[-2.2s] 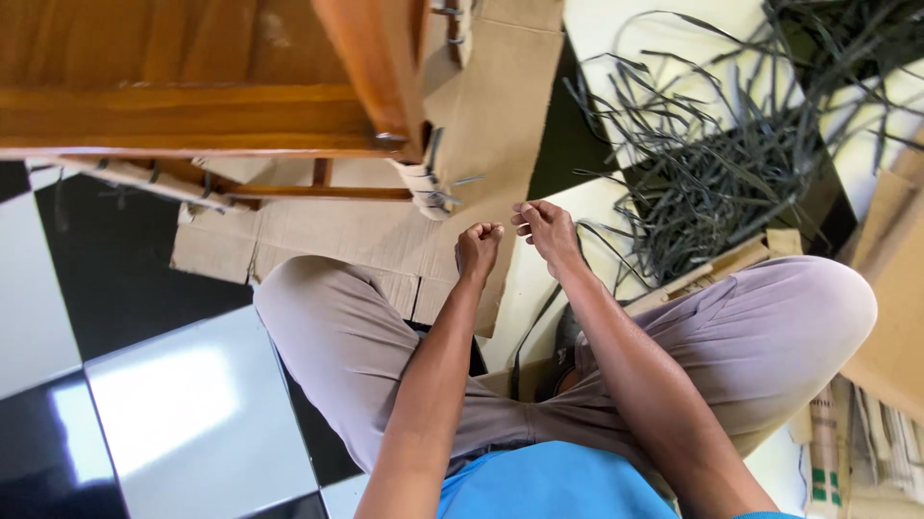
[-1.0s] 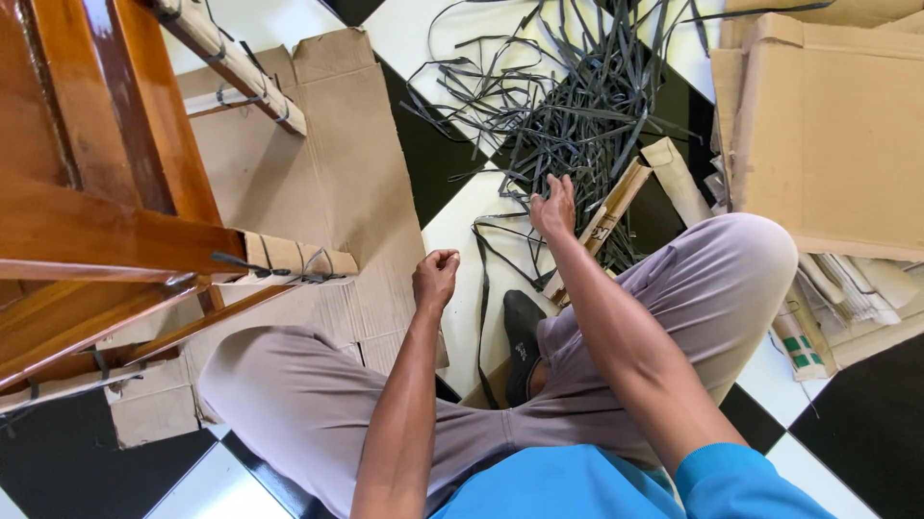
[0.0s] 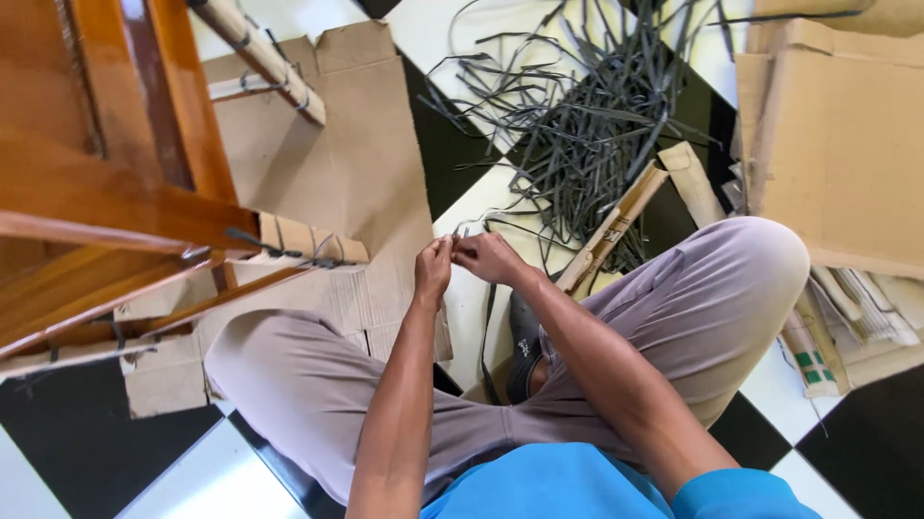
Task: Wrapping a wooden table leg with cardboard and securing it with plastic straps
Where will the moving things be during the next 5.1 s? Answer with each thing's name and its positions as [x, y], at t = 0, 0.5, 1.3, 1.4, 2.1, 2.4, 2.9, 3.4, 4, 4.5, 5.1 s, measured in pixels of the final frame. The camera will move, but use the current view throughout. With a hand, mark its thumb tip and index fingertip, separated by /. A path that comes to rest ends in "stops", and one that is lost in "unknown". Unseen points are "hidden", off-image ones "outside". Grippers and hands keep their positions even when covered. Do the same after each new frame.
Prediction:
black plastic strap: [462, 226] [440, 262] [409, 249] [408, 247] [428, 252] [422, 241] [414, 242] [379, 245] [367, 264] [393, 261] [402, 275]
left hand: [449, 239]/[457, 240] [435, 248]/[438, 251] [433, 294]/[437, 289] [436, 301]/[439, 295] [354, 279]/[346, 269] [349, 259]/[337, 245] [361, 251]/[353, 234] [362, 252]/[354, 238] [363, 283]/[368, 279] [402, 284]/[404, 283] [419, 279]/[418, 279]
right hand: [451, 259]/[455, 261] [446, 246]/[440, 248] [400, 242]/[406, 243] [398, 244]/[406, 245] [391, 215]/[388, 211] [392, 198]/[387, 190] [383, 200]/[382, 188] [397, 212]/[399, 195] [414, 233]/[416, 206] [426, 275]/[423, 274] [431, 303]/[431, 301]

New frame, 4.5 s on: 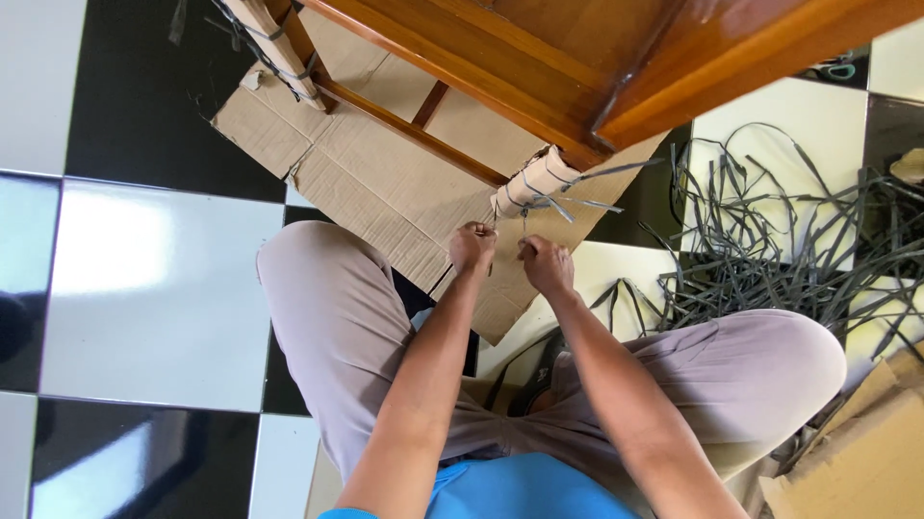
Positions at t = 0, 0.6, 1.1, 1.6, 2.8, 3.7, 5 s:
black plastic strap: [505, 213] [506, 230] [507, 234] [512, 233] [515, 226] [511, 223] [525, 221]
left hand: [488, 235]/[488, 235] [508, 245]/[506, 244] [511, 253]/[508, 251] [512, 259]/[509, 255] [518, 233]/[515, 236] [514, 235]/[511, 233] [512, 249]/[510, 246]
right hand: [526, 249]/[521, 245] [514, 273]/[511, 270] [519, 279]/[514, 272] [519, 248]/[516, 237] [522, 237]/[520, 242] [525, 236]/[520, 230] [546, 243]/[545, 248]

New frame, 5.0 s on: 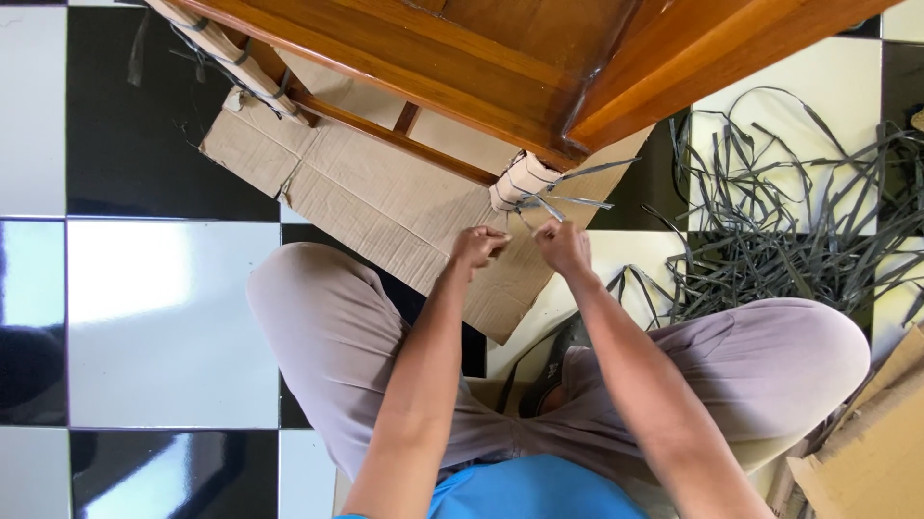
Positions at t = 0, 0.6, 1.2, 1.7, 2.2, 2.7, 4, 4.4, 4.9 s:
left hand: [505, 243]/[504, 240] [516, 237]/[514, 232] [506, 240]/[506, 230] [506, 227]/[505, 233] [503, 218]/[506, 219] [507, 220]/[507, 222] [505, 223]/[504, 221] [499, 218]/[499, 220] [498, 216]/[497, 222]
right hand: [538, 234]/[538, 239] [516, 227]/[518, 222] [518, 226]/[511, 223] [516, 225]/[508, 218] [515, 220]/[515, 219] [517, 220]/[520, 227] [517, 222]/[523, 222] [512, 217]/[508, 218] [512, 212]/[510, 215]

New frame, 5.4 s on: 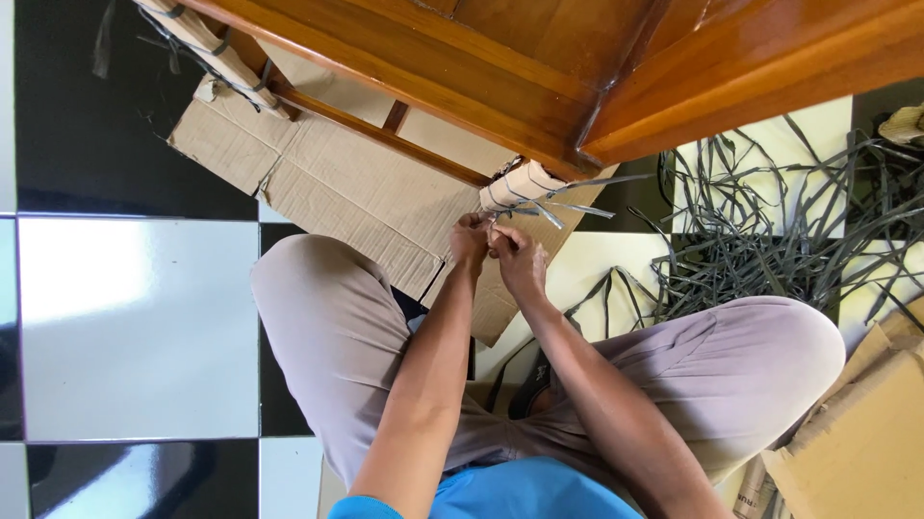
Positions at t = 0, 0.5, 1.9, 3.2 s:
black plastic strap: [492, 218] [496, 219] [521, 263] [521, 263]
varnished wooden table: [527, 75] [527, 75] [527, 75] [458, 34]
left hand: [492, 220]/[489, 218] [488, 217]/[494, 219] [315, 91]/[354, 59] [393, 20]/outside
right hand: [492, 236]/[489, 231] [497, 253]/[490, 246] [645, 168]/[683, 93] [700, 76]/[685, 11]

